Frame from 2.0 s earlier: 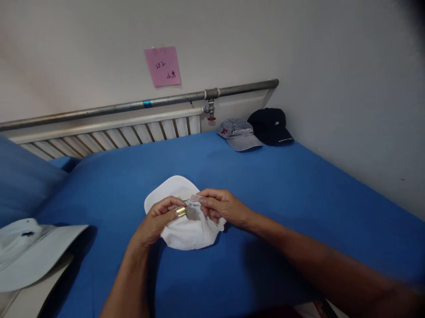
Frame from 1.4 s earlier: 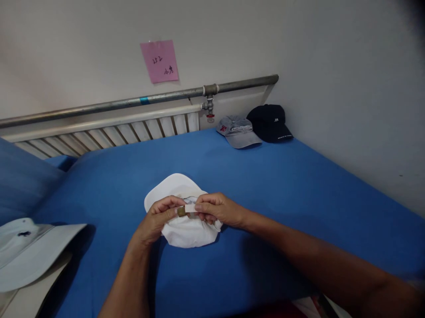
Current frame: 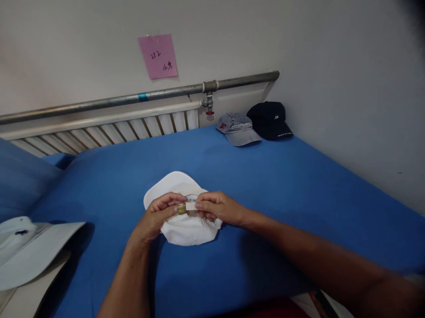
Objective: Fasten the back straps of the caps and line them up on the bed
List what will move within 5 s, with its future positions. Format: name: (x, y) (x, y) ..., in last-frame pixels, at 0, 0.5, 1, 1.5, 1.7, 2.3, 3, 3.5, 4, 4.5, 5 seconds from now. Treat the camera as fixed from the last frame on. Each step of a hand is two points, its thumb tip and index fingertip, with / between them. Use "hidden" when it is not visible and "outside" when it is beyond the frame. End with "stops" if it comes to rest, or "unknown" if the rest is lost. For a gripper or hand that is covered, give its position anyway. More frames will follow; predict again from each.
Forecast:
left hand: (182, 206)/(185, 200) (183, 208)/(186, 205) (183, 208)/(186, 204) (182, 208)/(184, 203) (182, 208)/(185, 203) (183, 207)/(185, 204) (184, 206)/(185, 204) (182, 206)/(183, 203) (182, 213)/(183, 204) (190, 219)/(189, 212) (185, 213)/(187, 206)
right hand: (195, 205)/(198, 213) (195, 209)/(199, 215) (195, 208)/(199, 214) (196, 207)/(198, 214) (195, 207)/(198, 214) (195, 208)/(199, 215) (194, 209)/(200, 216) (193, 212)/(192, 213) (197, 215)/(193, 206) (197, 219)/(194, 210) (197, 213)/(194, 210)

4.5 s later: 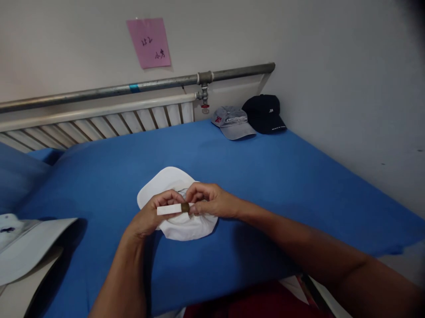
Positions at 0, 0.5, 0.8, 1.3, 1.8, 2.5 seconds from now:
left hand: (184, 211)/(183, 204) (178, 205)/(181, 199) (164, 188)/(173, 201) (179, 214)/(171, 216) (177, 209)/(170, 212) (171, 205)/(176, 199)
right hand: (190, 211)/(187, 203) (191, 205)/(188, 202) (189, 206)/(190, 205) (186, 219)/(189, 216) (183, 216)/(186, 212) (186, 208)/(189, 207)

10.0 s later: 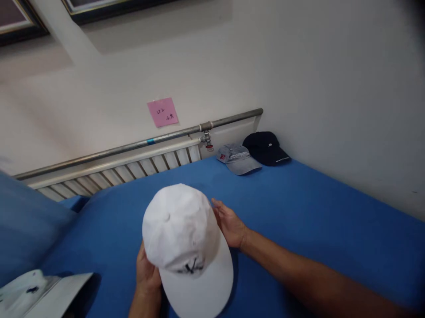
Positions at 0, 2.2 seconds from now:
white cap with CK logo: (186, 246) (203, 255)
left hand: (153, 233)/(160, 226) (181, 232)/(194, 231)
right hand: (210, 199)/(197, 209) (210, 240)/(212, 252)

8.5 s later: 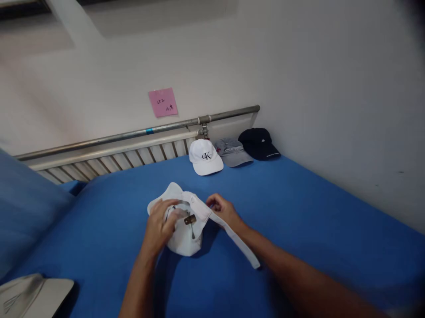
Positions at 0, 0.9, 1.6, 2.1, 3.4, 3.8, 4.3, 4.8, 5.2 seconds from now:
left hand: (177, 211)/(179, 203) (180, 224)/(181, 224) (178, 218)/(175, 221) (176, 221)/(175, 220) (175, 221)/(176, 223) (177, 223)/(177, 227) (179, 223)/(177, 227) (177, 219)/(178, 220) (176, 218)/(176, 218)
right hand: (205, 210)/(206, 204) (193, 218)/(195, 214) (185, 207)/(182, 214) (183, 209)/(180, 216) (183, 220)/(181, 221) (183, 223)/(183, 225) (183, 221)/(183, 224) stops

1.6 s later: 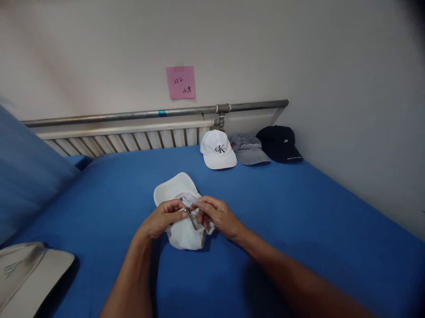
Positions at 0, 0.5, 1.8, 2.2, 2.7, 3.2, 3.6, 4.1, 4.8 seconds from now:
right hand: (198, 202)/(193, 209) (196, 204)/(191, 211) (195, 216)/(192, 216) (194, 219)/(192, 220) (194, 216)/(193, 219) stops

